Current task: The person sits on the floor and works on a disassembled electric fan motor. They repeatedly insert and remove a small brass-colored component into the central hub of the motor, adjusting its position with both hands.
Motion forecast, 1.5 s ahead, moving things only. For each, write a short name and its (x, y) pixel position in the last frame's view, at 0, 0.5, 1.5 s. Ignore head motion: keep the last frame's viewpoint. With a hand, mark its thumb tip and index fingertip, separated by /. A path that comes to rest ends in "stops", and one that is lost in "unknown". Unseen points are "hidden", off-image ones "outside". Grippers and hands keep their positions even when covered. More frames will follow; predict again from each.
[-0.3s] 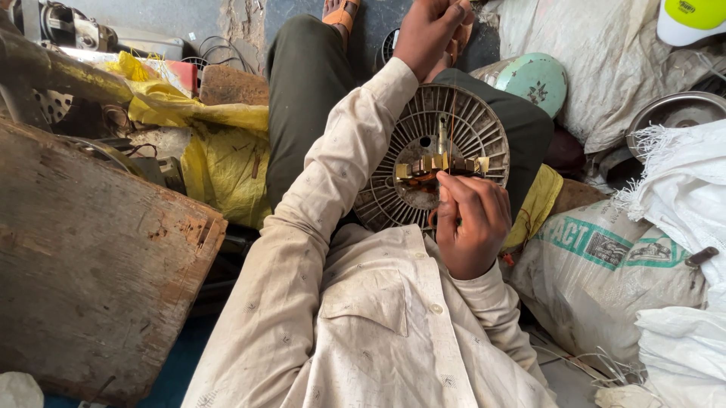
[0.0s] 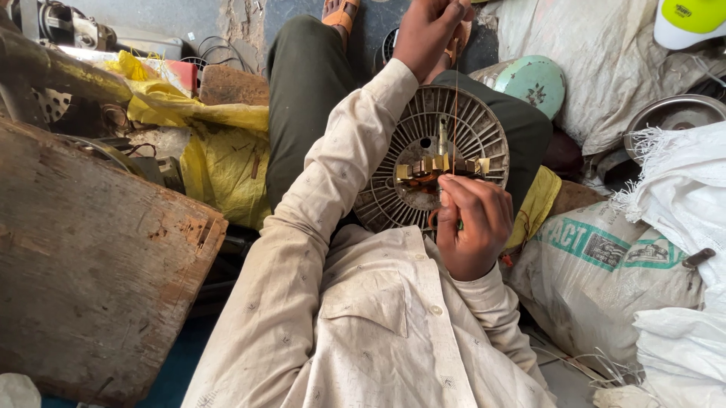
left hand: outside/(471, 1) outside/(456, 0) outside/(446, 10)
right hand: (445, 192)/(443, 179) (442, 194)/(439, 179) (453, 222)/(450, 212)

